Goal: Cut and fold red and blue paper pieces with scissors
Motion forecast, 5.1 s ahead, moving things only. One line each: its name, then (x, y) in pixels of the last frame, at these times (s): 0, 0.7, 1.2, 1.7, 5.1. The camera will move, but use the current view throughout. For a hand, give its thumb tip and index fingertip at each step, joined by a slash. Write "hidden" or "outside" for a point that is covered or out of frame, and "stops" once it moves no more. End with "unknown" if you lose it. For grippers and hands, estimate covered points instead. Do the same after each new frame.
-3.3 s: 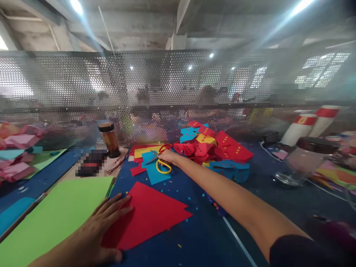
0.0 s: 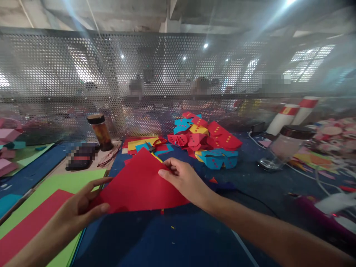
red paper triangle: (142, 187) (142, 203) (145, 206) (143, 207) (148, 209)
left hand: (116, 202)/(117, 182) (123, 209)/(125, 191) unknown
right hand: (160, 170)/(160, 170) (164, 221)/(163, 217) (159, 242)/(162, 222) (165, 222)/(164, 222) (162, 230)/(169, 227)

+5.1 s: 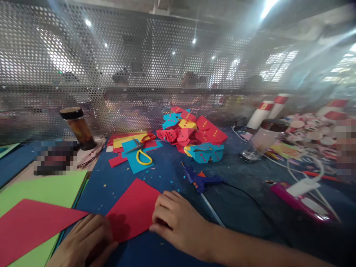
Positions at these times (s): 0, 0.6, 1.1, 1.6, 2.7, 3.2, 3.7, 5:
right hand: (150, 230)/(157, 226) (150, 228)/(157, 224) (151, 228)/(158, 224) (150, 226)/(157, 224) (153, 219)/(160, 220) stops

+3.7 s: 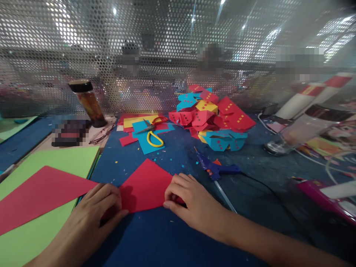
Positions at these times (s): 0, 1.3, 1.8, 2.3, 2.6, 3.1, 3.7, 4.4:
left hand: (128, 209)/(119, 213) (129, 213)/(126, 210) (145, 205)/(141, 211) (146, 204)/(141, 210) stops

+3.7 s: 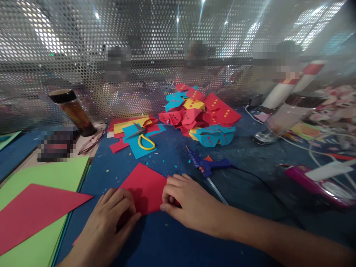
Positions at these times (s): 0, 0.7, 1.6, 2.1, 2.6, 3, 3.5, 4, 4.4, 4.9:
left hand: (138, 210)/(134, 216) (138, 210)/(134, 215) (138, 209)/(134, 216) (139, 211)/(139, 215) (138, 213)/(153, 211) stops
right hand: (163, 207)/(169, 206) (163, 207)/(169, 206) (163, 207)/(170, 205) (163, 207)/(170, 205) (164, 206)/(170, 205) (165, 207)/(174, 206) (169, 206)/(178, 206) (171, 205)/(181, 205) (175, 202)/(184, 204) (178, 202)/(188, 203)

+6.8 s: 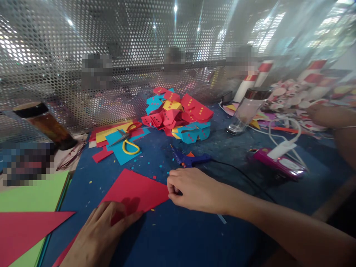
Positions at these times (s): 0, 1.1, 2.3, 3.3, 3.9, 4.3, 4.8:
left hand: (122, 223)/(141, 211) (117, 223)/(141, 211) (119, 224)/(140, 211) (123, 222)/(140, 211) (121, 224)/(141, 211) (126, 221)/(130, 222) (122, 222)/(123, 229)
right hand: (176, 193)/(178, 198) (181, 191)/(182, 196) (182, 189)/(183, 193) (184, 186)/(181, 189) (156, 206)/(155, 201) (153, 206)/(157, 205) (156, 205)/(160, 206)

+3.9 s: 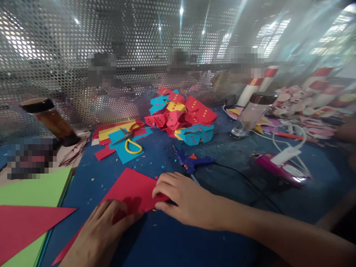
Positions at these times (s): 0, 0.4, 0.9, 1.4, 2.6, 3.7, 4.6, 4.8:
left hand: (122, 222)/(143, 211) (128, 220)/(131, 221) (124, 221)/(124, 228) (123, 219)/(120, 227) (117, 221)/(113, 230) (103, 226)/(96, 236) (86, 230)/(80, 243) (79, 233)/(74, 244)

